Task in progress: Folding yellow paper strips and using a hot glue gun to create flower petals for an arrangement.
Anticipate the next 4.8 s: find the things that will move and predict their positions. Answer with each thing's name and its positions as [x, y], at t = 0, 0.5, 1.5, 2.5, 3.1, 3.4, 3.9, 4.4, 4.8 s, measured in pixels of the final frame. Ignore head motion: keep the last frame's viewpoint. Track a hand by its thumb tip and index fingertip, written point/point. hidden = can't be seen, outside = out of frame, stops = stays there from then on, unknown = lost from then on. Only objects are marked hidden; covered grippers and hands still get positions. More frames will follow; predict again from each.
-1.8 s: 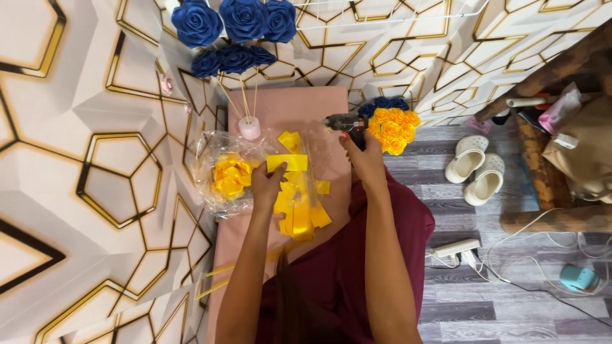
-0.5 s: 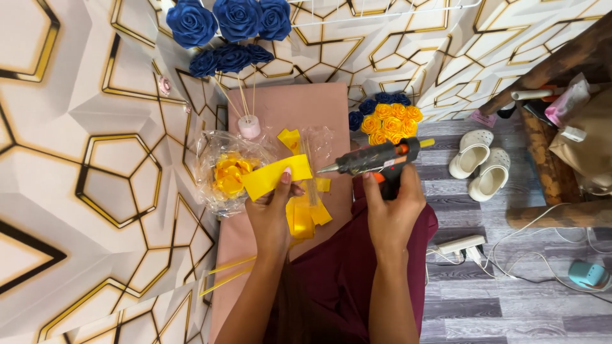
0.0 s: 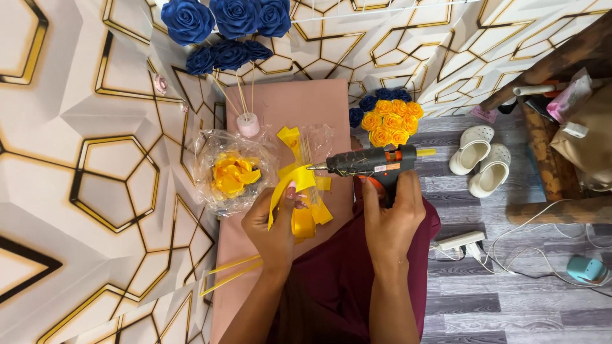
black hot glue gun: [375, 163] [374, 164] [378, 165] [358, 155] [341, 162] [341, 162] [324, 149] [307, 162] [306, 164]
yellow ribbon strip: [290, 182] [290, 185] [294, 187] [296, 194] [307, 203] [308, 203] [310, 206] [280, 187] [292, 186]
left hand: [291, 188]/[296, 187] [292, 191]/[300, 194] [297, 193]/[303, 194] [305, 197]/[309, 202] [320, 210]/[322, 211] [322, 211]/[323, 213] [323, 214]/[326, 214] [295, 192]/[296, 185] [306, 187]/[302, 177]
right hand: [368, 176]/[385, 191] [372, 177]/[388, 195] [374, 177]/[394, 194] [354, 168]/[369, 170] [343, 175]/[359, 175] [343, 175]/[359, 173] [322, 162]/[340, 150] [314, 167]/[321, 153] [320, 188]/[327, 165]

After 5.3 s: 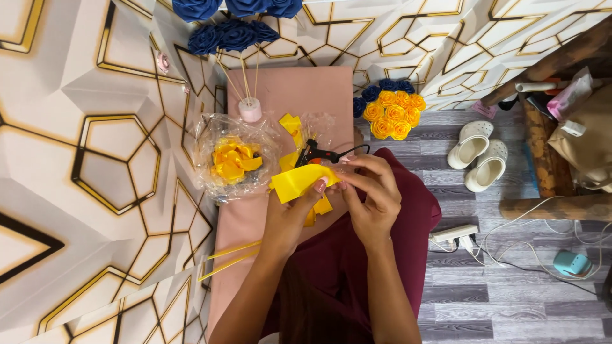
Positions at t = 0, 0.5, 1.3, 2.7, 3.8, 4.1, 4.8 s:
yellow ribbon strip: [302, 180] [300, 184] [304, 188] [305, 183] [346, 150] [343, 149] [342, 184]
left hand: [328, 178]/[320, 165] [320, 180]/[311, 170] [324, 188]/[314, 178] [329, 191]/[315, 176] [305, 177]/[314, 197] [330, 181]/[328, 178] [326, 175]/[339, 179]
right hand: [340, 176]/[338, 172] [337, 182]/[331, 179] [347, 184]/[338, 187] [338, 182]/[338, 187] [379, 164]/[372, 165] [375, 163]/[369, 165] [388, 182]/[375, 178]

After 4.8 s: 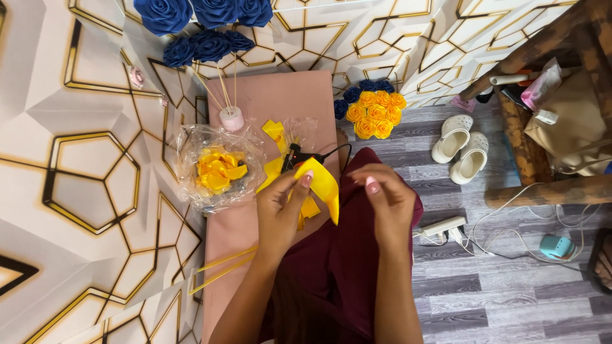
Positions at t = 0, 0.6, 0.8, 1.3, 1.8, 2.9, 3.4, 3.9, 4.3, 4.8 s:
yellow ribbon strip: [322, 184] [349, 215] [351, 216] [346, 224] [342, 229] [339, 243] [337, 245] [331, 244] [331, 224] [347, 221]
left hand: [306, 177]/[320, 180] [340, 200]/[346, 206] [341, 201]/[351, 200] [326, 197]/[342, 203] [332, 200]/[343, 205] [339, 209]/[350, 212] [336, 212]/[349, 216] [332, 209]/[342, 212] [324, 201]/[334, 204] [310, 201]/[316, 202]
right hand: [367, 179]/[355, 176] [352, 198]/[354, 188] [356, 199]/[357, 191] [355, 209]/[349, 208] [352, 218]/[342, 218] [362, 250]/[342, 234] [360, 252]/[338, 235] [341, 234]/[334, 228] [344, 233]/[349, 205] [361, 220]/[359, 215]

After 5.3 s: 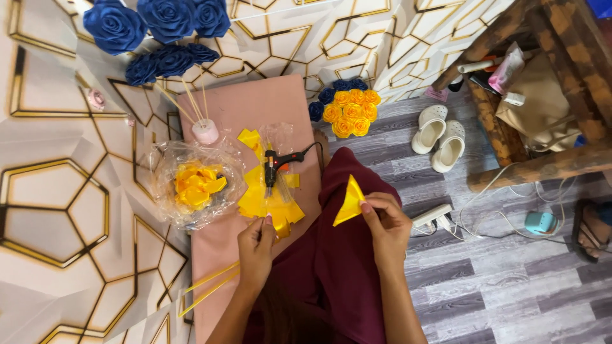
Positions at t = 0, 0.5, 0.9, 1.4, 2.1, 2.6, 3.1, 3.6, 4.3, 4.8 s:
black hot glue gun: [274, 163] [274, 163] [274, 163] [274, 163] [271, 170] [275, 171] [286, 140] [289, 163] stops
yellow ribbon strip: [350, 203] [330, 165] [313, 186] [263, 187] [242, 188] [228, 188] [222, 187] [232, 191] stops
left hand: [267, 220]/[277, 239] [284, 193]/[308, 213] [306, 184]/[306, 183] [253, 190]/[257, 194] [243, 192]/[246, 197] [227, 198]/[229, 194] [221, 196]/[225, 193] [229, 201]/[234, 197] stops
right hand: [363, 204]/[362, 202] [340, 163]/[339, 161] [321, 178]/[319, 177] [272, 200]/[272, 187] [267, 163]/[272, 160] [283, 179]/[281, 154] [279, 159]/[292, 137] [288, 181]/[301, 162] stops

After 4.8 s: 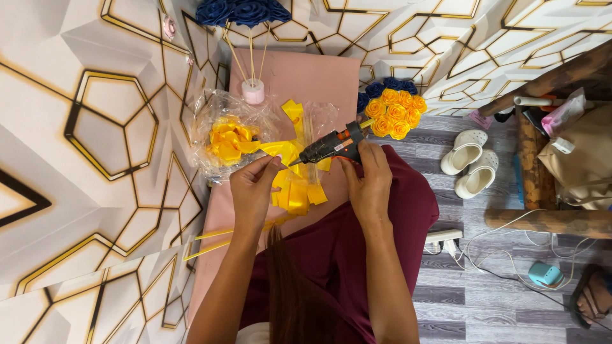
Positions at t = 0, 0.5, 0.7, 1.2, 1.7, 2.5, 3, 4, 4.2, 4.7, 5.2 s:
black hot glue gun: [335, 145] [331, 146] [336, 146] [335, 146] [333, 147] [330, 148] [326, 150] [312, 150] [324, 147] stops
yellow ribbon strip: [283, 150] [284, 150] [286, 151] [293, 155] [292, 154] [290, 155] [285, 156] [283, 155] [301, 168] [327, 182] [338, 181]
left hand: [277, 158]/[283, 156] [278, 159]/[282, 154] [283, 159]/[286, 156] [292, 164]/[298, 161] [292, 165]/[297, 163] [288, 165]/[292, 161] [279, 165]/[285, 160] [275, 161]/[280, 159] [292, 170]/[296, 168] [319, 191]/[323, 182] [333, 208]/[333, 189]
right hand: [339, 156]/[355, 141] [340, 155]/[357, 141] [345, 153]/[363, 140] [345, 155]/[360, 142] [345, 155]/[359, 142] [341, 155]/[355, 140] [335, 152]/[348, 140] [315, 153]/[315, 138] [323, 191]/[320, 176] [342, 201]/[342, 200] [350, 205]/[350, 202]

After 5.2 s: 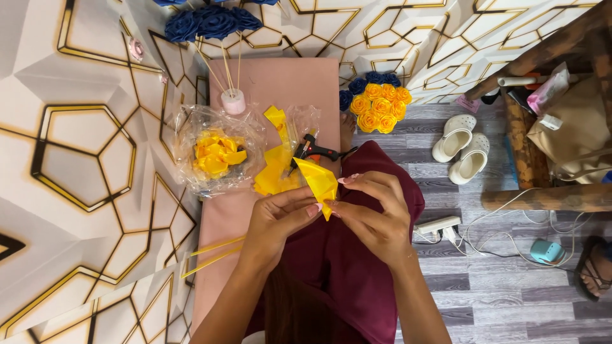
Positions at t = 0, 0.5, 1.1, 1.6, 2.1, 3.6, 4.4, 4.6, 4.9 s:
yellow ribbon strip: [320, 183] [322, 183] [325, 188] [323, 188] [334, 201] [325, 207] [320, 214] [321, 216] [323, 226]
left hand: [319, 209]/[318, 191] [323, 211]/[321, 190] [323, 214]/[324, 195] [326, 208]/[318, 183] [330, 221]/[323, 181] [313, 203]/[319, 191] [309, 202]/[314, 194] [311, 202]/[316, 196] [312, 209]/[317, 204]
right hand: [333, 205]/[332, 203] [332, 208]/[337, 202] [332, 204]/[347, 196] [332, 209]/[350, 201] [345, 195]/[341, 196] [332, 200]/[328, 194] [320, 200]/[315, 190] [320, 202]/[315, 193] [324, 208]/[318, 204]

